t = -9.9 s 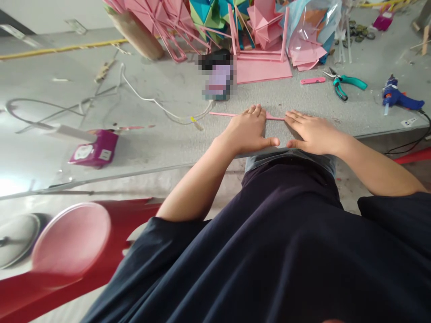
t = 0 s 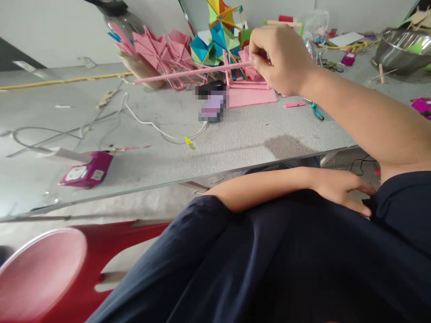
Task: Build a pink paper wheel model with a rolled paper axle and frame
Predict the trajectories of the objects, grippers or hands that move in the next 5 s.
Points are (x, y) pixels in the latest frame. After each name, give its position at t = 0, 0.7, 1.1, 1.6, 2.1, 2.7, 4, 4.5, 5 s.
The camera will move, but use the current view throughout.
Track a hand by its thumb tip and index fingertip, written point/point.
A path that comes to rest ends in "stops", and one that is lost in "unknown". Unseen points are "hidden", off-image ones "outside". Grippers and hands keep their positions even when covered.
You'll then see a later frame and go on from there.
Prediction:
rolled pink paper stick: (219, 68) (228, 64) (238, 78) (237, 85) (239, 84) (238, 78) (238, 74) (239, 79) (238, 78)
left hand: (373, 212)/(382, 212) (257, 93)/(247, 94) (250, 79)/(249, 93) (252, 84)/(244, 102) (253, 89)/(249, 94) (254, 92)/(247, 94) (247, 85)/(249, 95) (239, 78)/(246, 94) (245, 86)/(247, 94)
right hand: (254, 53)/(253, 64) (245, 93)/(253, 102) (245, 97)/(253, 107) (243, 100)/(253, 109) (247, 101)/(254, 108) (246, 98)/(253, 108) (245, 99)/(251, 109) stops

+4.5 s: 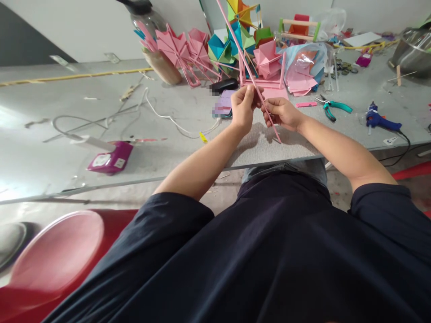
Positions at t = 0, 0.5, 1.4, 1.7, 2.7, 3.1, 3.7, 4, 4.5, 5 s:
left hand: (254, 78)/(258, 94) (259, 86)/(260, 94) (265, 89)/(260, 84) (263, 90)/(260, 87) (268, 95)/(261, 91) (260, 81)/(260, 91) (268, 94)/(261, 88) (263, 92)/(260, 92) (259, 86)/(256, 91) (260, 91)/(257, 89)

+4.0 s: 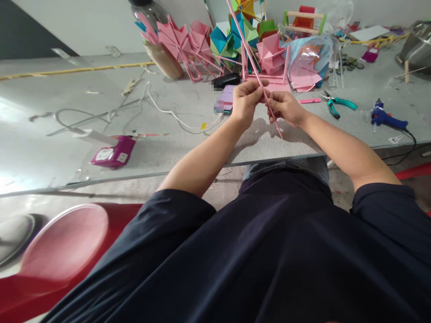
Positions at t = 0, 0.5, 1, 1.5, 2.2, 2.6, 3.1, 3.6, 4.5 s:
rolled pink paper stick: (257, 74) (255, 76) (255, 76) (251, 78) (249, 83) (247, 82) (246, 82) (249, 82) (255, 79)
left hand: (266, 88)/(263, 88) (262, 81)/(259, 87) (263, 87)/(260, 85) (258, 88)/(256, 86) (257, 85)/(252, 89) (256, 85)/(254, 89) (257, 84)/(254, 89) (260, 87)/(254, 89) (259, 84)/(259, 86)

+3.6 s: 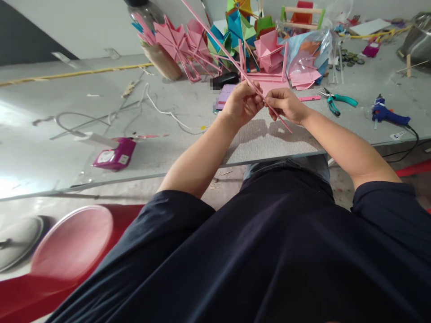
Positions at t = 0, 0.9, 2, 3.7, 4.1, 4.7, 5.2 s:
rolled pink paper stick: (247, 80) (253, 77) (257, 97) (247, 115) (250, 116) (265, 118) (259, 109)
left hand: (258, 85)/(252, 88) (258, 82)/(257, 84) (267, 81)/(255, 99) (264, 102)/(251, 126) (268, 103)/(252, 125) (276, 108)/(268, 121) (265, 96)/(260, 121)

